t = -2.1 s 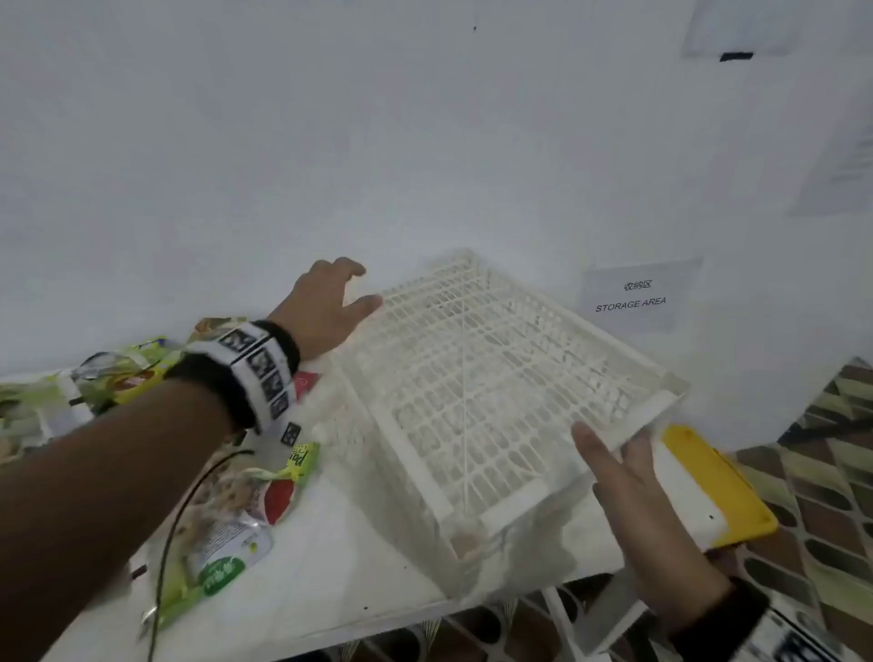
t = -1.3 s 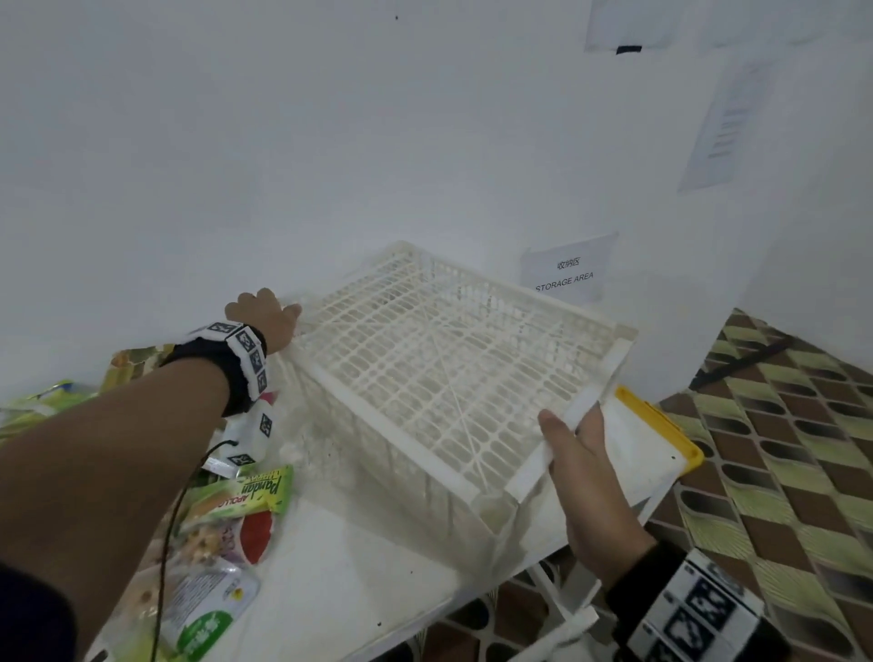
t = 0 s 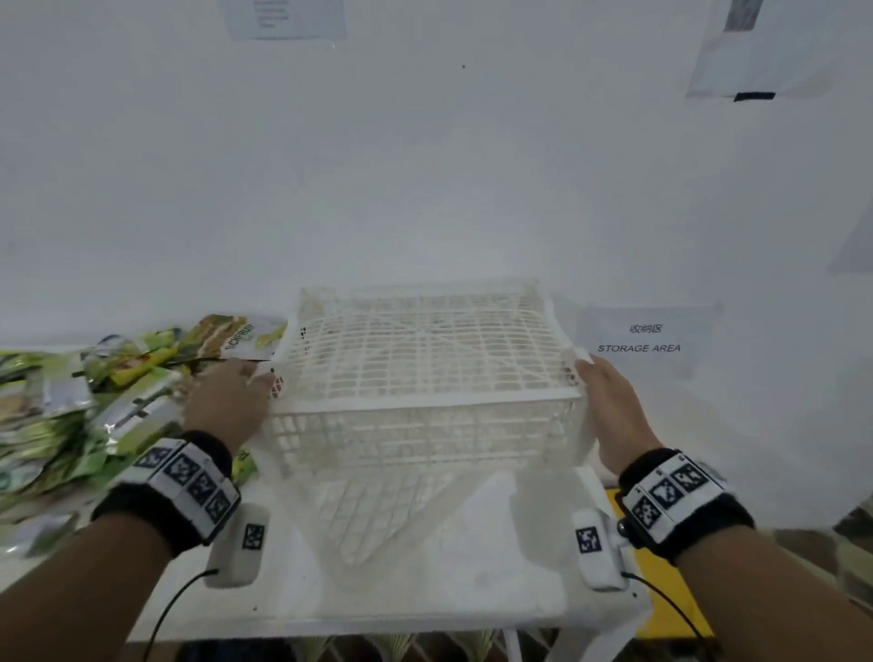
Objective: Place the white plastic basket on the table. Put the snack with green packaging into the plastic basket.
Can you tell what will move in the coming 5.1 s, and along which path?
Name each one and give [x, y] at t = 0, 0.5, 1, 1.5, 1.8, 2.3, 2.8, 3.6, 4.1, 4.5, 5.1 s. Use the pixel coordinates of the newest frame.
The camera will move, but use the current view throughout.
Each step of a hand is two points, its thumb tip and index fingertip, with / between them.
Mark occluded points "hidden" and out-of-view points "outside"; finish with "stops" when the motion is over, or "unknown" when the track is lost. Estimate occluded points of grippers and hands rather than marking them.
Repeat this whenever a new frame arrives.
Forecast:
white plastic basket: [426, 375] [422, 377] [417, 290] [421, 339] [422, 366] [421, 367] [424, 366] [413, 358] stops
left hand: [268, 370]/[259, 378] [257, 388]/[263, 363] [153, 233]/[250, 263] [272, 389]/[276, 354] [281, 433]/[294, 395] [295, 354]/[276, 332] [280, 362]/[278, 353] [297, 355]/[272, 336] [125, 433]/[121, 427] [56, 567]/[115, 486] [80, 514]/[80, 500]
right hand: [580, 363]/[562, 358] [580, 356]/[560, 363] [680, 254]/[607, 250] [608, 348]/[588, 338] [582, 397]/[578, 398] [539, 359]/[543, 349] [551, 362]/[558, 354] [490, 359]/[491, 329] [168, 402]/[179, 393] [115, 521]/[136, 485] [118, 475]/[143, 440]

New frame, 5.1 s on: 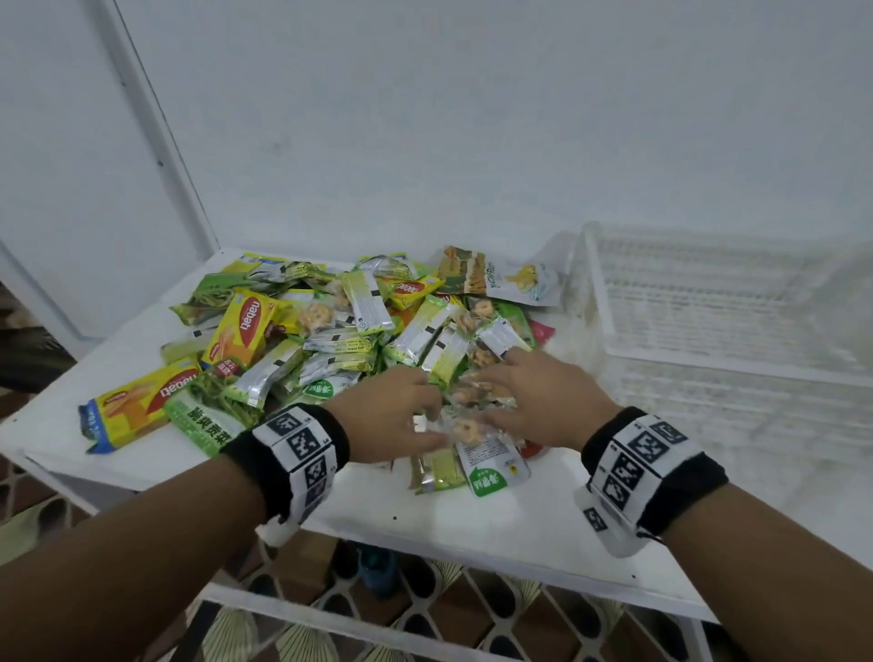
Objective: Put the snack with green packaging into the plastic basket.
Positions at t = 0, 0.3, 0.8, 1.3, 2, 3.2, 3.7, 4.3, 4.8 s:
green vegetable snack packet: [222, 287] [222, 287] [222, 287] [222, 287] [234, 283] [241, 250] [307, 283] [355, 274] [407, 267]
left hand: [449, 441]/[429, 424] [383, 388]/[379, 357] [211, 367]/[212, 324] [176, 343]/[185, 323] [191, 281]/[206, 285] [214, 231]/[232, 235] [274, 257]/[275, 261] [326, 245]/[330, 246] [385, 241]/[384, 240]
right hand: [476, 408]/[473, 374] [440, 388]/[437, 361] [273, 360]/[277, 327] [194, 386]/[192, 341] [208, 341]/[222, 314] [226, 260]/[240, 242] [319, 269]/[350, 250] [468, 349]/[486, 368] [511, 326]/[502, 319]

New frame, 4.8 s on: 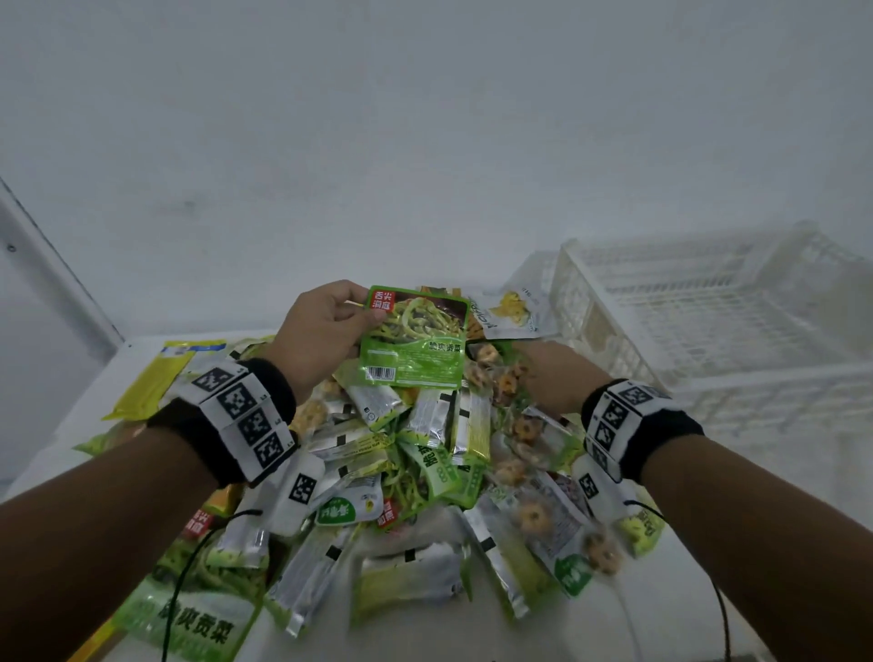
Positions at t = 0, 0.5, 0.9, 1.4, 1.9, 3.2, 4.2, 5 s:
green vegetable snack packet: [415, 337] [417, 326] [412, 323] [406, 317] [386, 336] [453, 308] [655, 231] [611, 230]
green vegetable snack packet: [507, 358] [515, 353] [516, 355] [517, 331] [474, 436] [599, 329] [822, 242] [692, 275]
left hand: [383, 313]/[382, 312] [384, 302]/[385, 302] [380, 301]/[379, 299] [373, 293]/[374, 293] [350, 310]/[351, 308] [412, 283]/[412, 279] [611, 217]/[612, 211] [572, 223]/[569, 218]
right hand: [530, 372]/[513, 363] [526, 369]/[529, 353] [534, 364]/[533, 345] [529, 309]/[521, 305] [491, 438]/[505, 416] [603, 288]/[622, 284] [709, 240]/[722, 231] [630, 289]/[638, 290]

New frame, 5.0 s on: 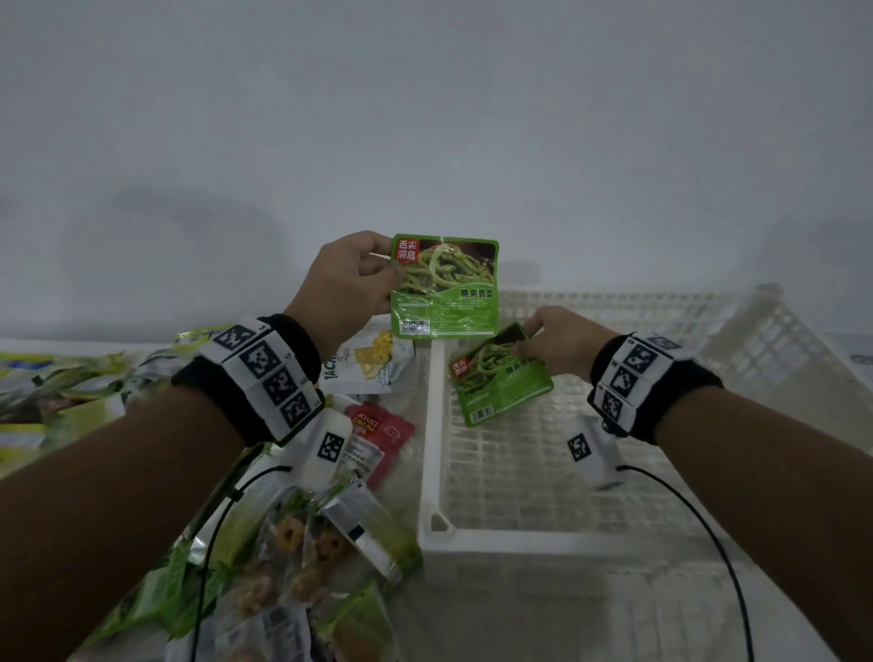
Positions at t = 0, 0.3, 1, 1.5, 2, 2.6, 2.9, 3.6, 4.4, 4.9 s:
green vegetable snack packet: [445, 287] [448, 286] [450, 297] [481, 298] [519, 339] [497, 385] [487, 390] [500, 403] stops
green vegetable snack packet: [499, 375] [499, 391] [482, 388] [526, 426] [526, 426] [526, 426] [526, 426] [526, 426] hidden hidden
left hand: [401, 271]/[404, 262] [405, 271]/[410, 263] [409, 282]/[415, 272] [438, 282]/[442, 272] [485, 369]/[431, 303] [473, 361]/[435, 310] [469, 361]/[431, 312] [467, 346]/[429, 298] [152, 559]/[168, 494] outside/[178, 640]
right hand: [512, 350]/[522, 353] [506, 382]/[523, 345] [490, 438]/[462, 369] [524, 297]/[526, 300] [546, 338]/[549, 331] [514, 382]/[532, 347] [494, 431]/[471, 379] [480, 361]/[475, 326] [112, 431]/[148, 359] outside/[307, 614]

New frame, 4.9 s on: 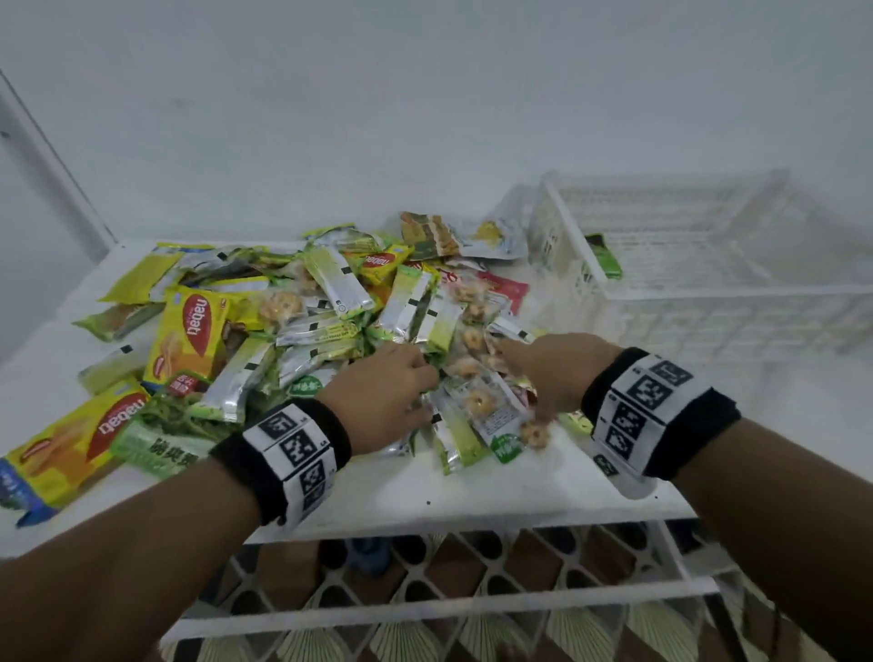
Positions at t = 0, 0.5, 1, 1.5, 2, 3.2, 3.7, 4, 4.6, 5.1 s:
green vegetable snack packet: [409, 366] [409, 366] [385, 316] [385, 271] [365, 308] [332, 301] [314, 302] [299, 278] [364, 247] [530, 207]
green vegetable snack packet: hidden hidden [414, 360] [414, 360] [414, 360] [399, 359] [377, 360] [376, 334] [488, 234] [678, 185]
left hand: [431, 408]/[433, 386] [396, 385]/[381, 372] [358, 302]/[361, 299] [359, 297]/[325, 291] [340, 305]/[317, 261] [307, 295]/[289, 308] [280, 297]/[261, 304] [264, 276]/[243, 278] [330, 237]/[320, 236] [520, 188]/[509, 185]
right hand: [540, 420]/[517, 364] [530, 347]/[506, 339] [406, 338]/[404, 285] [395, 271]/[420, 223] [402, 295]/[412, 258] [407, 371]/[413, 348] [385, 371]/[381, 347] [400, 320]/[387, 314] [531, 212]/[534, 210] [694, 174]/[698, 173]

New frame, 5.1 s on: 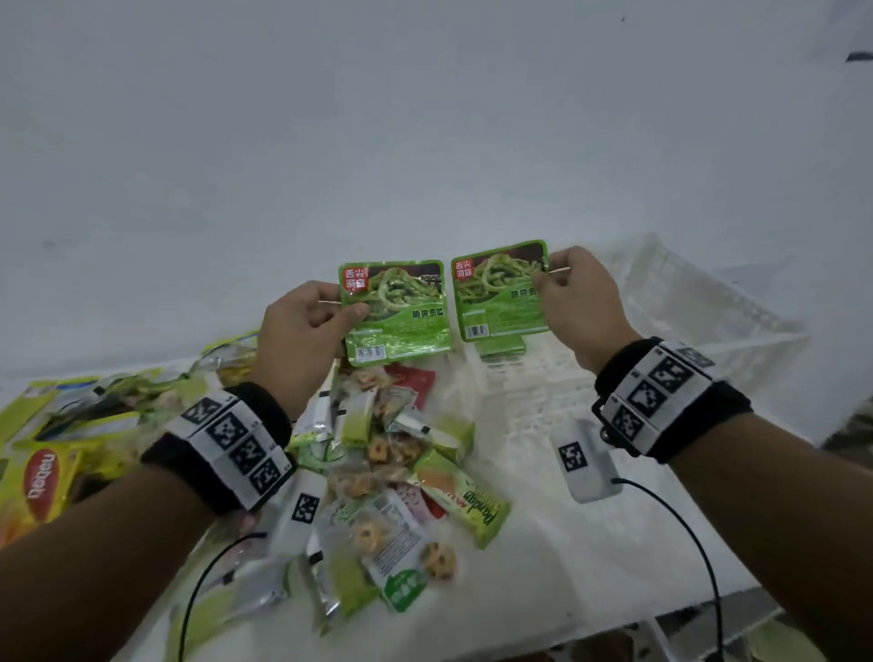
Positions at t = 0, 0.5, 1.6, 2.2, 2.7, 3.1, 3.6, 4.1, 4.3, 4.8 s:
green vegetable snack packet: [396, 311] [466, 262] [457, 260] [455, 261] [459, 266] [480, 262] [495, 312] [487, 331] stops
green vegetable snack packet: [501, 291] [585, 233] [514, 284] [512, 274] [543, 257] [543, 257] [543, 257] [543, 257] hidden hidden
left hand: [365, 303]/[357, 300] [442, 257]/[430, 259] [437, 255]/[426, 257] [433, 257]/[424, 259] [440, 263]/[432, 263] [470, 262]/[452, 249] [471, 314]/[438, 283] stops
right hand: [539, 266]/[544, 264] [553, 235]/[555, 234] [499, 318]/[516, 307] [489, 350]/[462, 328] [491, 306]/[483, 299] [505, 257]/[509, 253] [517, 299]/[521, 297] [491, 343]/[472, 316] [488, 354]/[466, 323] [487, 355]/[465, 325]

